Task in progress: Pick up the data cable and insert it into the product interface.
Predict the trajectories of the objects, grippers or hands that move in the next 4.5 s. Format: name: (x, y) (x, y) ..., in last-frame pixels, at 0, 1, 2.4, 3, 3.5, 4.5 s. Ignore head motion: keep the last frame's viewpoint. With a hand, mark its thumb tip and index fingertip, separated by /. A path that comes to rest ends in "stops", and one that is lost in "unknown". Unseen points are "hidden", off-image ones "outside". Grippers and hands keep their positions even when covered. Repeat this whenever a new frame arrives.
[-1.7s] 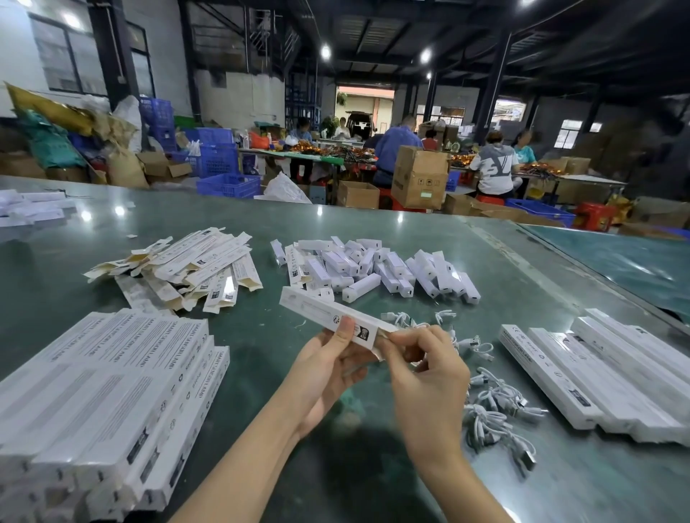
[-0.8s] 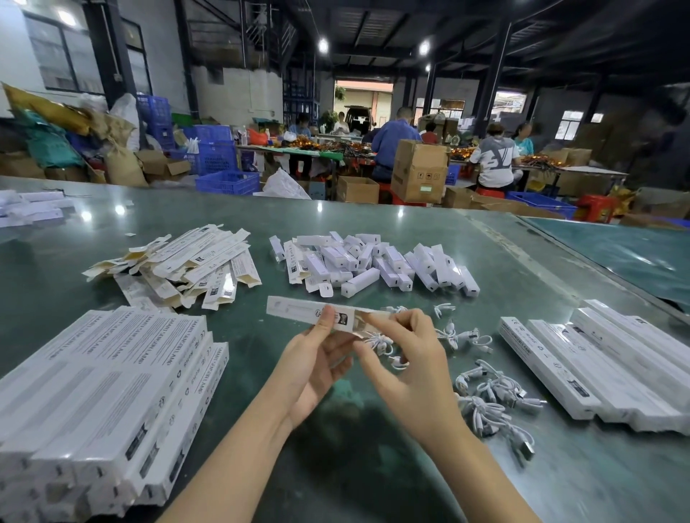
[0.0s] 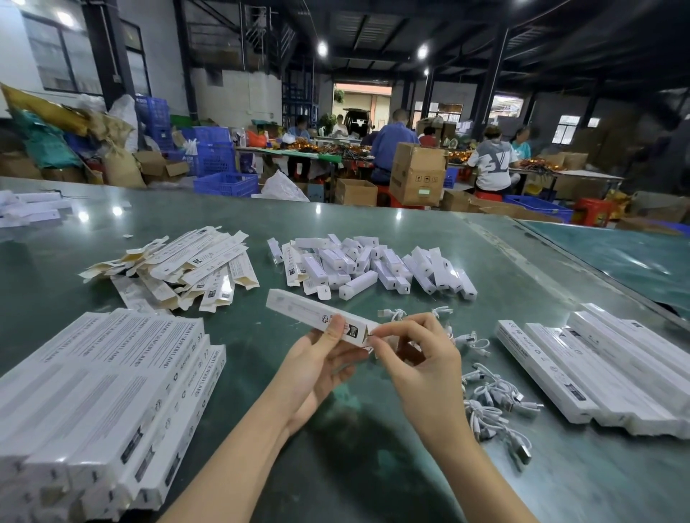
long white printed box: (323, 318) (320, 314) (359, 361) (357, 372) (357, 371) (351, 349)
left hand: (343, 318)/(359, 326) (348, 323)/(355, 327) (373, 359)/(380, 359) (372, 366)/(382, 365) (375, 365)/(382, 369) (361, 334)/(372, 342)
right hand: (368, 337)/(371, 334) (360, 350)/(365, 332) (424, 307)/(413, 308) (421, 317)/(402, 317) (414, 319)/(404, 314) (395, 325)/(392, 310)

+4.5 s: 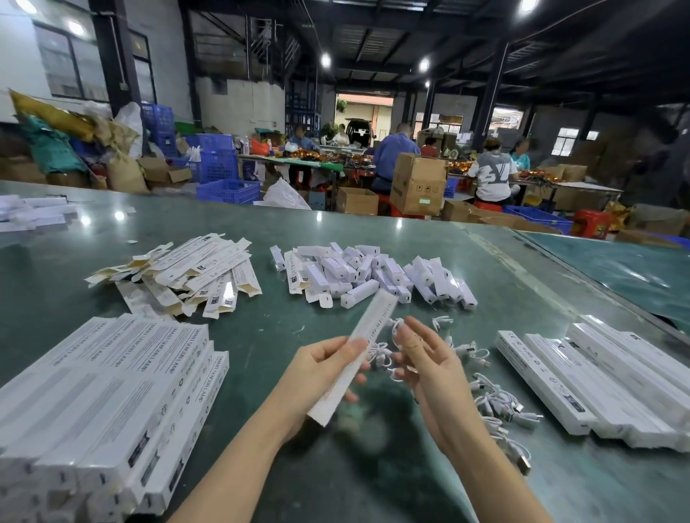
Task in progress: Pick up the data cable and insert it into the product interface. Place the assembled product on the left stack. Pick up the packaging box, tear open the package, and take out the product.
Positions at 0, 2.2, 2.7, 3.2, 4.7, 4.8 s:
long white printed box: (354, 357) (161, 389) stops
long white printed box: (221, 292) (221, 292) (221, 292) (245, 265) (357, 308) (361, 311)
right hand: (397, 334)/(394, 319) (159, 358)/(203, 342) (214, 328)/(209, 320) (243, 266)/(242, 277) (365, 350)/(381, 320) (360, 347)/(371, 326)

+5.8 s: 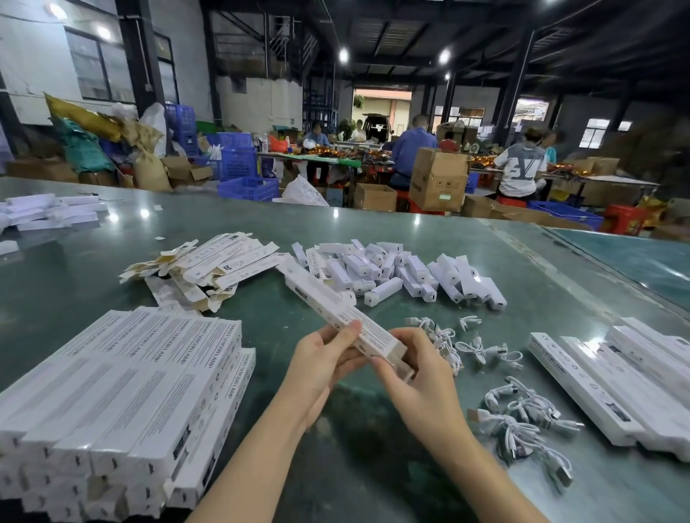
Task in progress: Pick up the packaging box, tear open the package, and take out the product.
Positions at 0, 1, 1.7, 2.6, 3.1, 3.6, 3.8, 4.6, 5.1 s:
long white printed box: (345, 316) (335, 309) (332, 304) (330, 295) (383, 317) (295, 311) (294, 311) (300, 312) (300, 308)
white stick-shaped device: (345, 295) (345, 295) (345, 295) (345, 295) (345, 295) (345, 295) (342, 293) (399, 308) (391, 340)
left hand: (358, 325)/(366, 325) (355, 318)/(365, 317) (352, 317)/(361, 310) (359, 316)/(360, 306) (334, 320)/(316, 297) (315, 308)/(310, 320) (313, 307)/(307, 320) (316, 306)/(314, 323) (316, 305)/(316, 320)
right hand: (372, 358)/(381, 344) (382, 346)/(391, 345) (386, 344)/(375, 333) (379, 347)/(375, 333) (390, 340)/(399, 320) (365, 298)/(363, 287) (334, 295)/(335, 283) (441, 297)/(420, 300) (426, 329)/(411, 332)

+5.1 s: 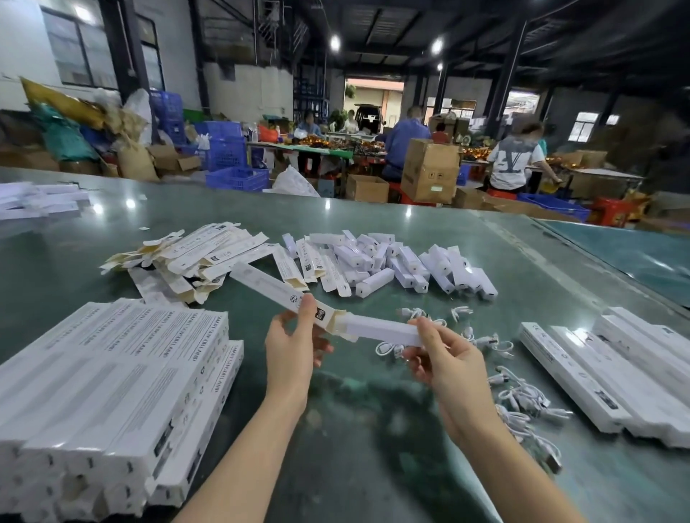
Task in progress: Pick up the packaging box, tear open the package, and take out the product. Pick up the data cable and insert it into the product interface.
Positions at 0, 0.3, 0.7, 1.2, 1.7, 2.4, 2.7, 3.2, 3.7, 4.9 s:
long white printed box: (289, 299) (286, 300) (309, 307) (342, 308) (336, 313) (323, 311) (326, 309) (328, 311) (331, 310) (310, 304)
white stick-shaped device: (383, 331) (386, 325) (370, 320) hidden hidden hidden hidden hidden hidden hidden
coiled white USB cable: (493, 412) (493, 412) (493, 412) (493, 412) (493, 412) (431, 341) (418, 345) (390, 342) (389, 343) (400, 303)
left hand: (306, 295)/(306, 311) (322, 294)/(322, 306) (333, 300)/(346, 312) (374, 316)/(370, 326) (354, 307)/(355, 325) (338, 299)/(354, 317) (339, 297)/(358, 317) (333, 297)/(380, 320) (333, 295)/(378, 315) (305, 289)/(331, 305)
right hand: (418, 319)/(403, 323) (424, 317)/(410, 320) (394, 330)/(400, 321) (366, 353)/(359, 367) (442, 341)/(437, 345) (406, 348)/(406, 324) (396, 338)/(403, 347) (393, 332)/(376, 341) (398, 334)/(395, 344) (409, 325)/(401, 329)

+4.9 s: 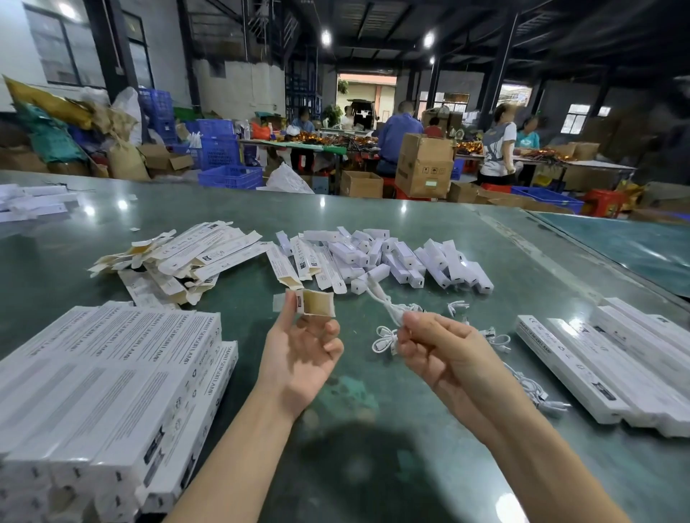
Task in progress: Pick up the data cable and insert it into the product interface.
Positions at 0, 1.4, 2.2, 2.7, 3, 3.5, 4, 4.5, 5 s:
long white printed box: (304, 303) (333, 312) (326, 306) (329, 311) (327, 314) (330, 315) (327, 317) (324, 313) (324, 311)
coiled white USB cable: (388, 302) (405, 336) hidden hidden hidden hidden hidden hidden hidden
left hand: (298, 288)/(325, 303) (367, 319)/(372, 314) (364, 328)/(364, 307) (370, 329)/(370, 311) (365, 322)/(364, 310) (356, 312)/(365, 311) (361, 321)/(366, 315) stops
right hand: (404, 321)/(396, 326) (398, 330)/(401, 343) (388, 340)/(395, 340) (391, 340)/(378, 337) (388, 334)/(376, 334) (387, 340)/(385, 325) (386, 335)/(387, 327) (382, 336)/(379, 313) (382, 334)/(378, 319)

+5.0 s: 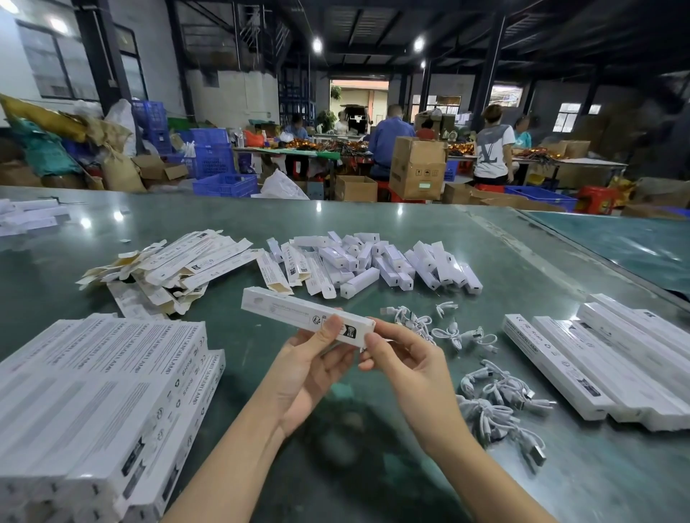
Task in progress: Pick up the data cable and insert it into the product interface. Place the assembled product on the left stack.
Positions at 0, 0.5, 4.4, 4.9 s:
long white printed box: (308, 316) (309, 317) (226, 426) (226, 426)
right hand: (366, 337)/(362, 323) (366, 338)/(362, 327) (201, 292)/(210, 300) (169, 290)/(183, 304)

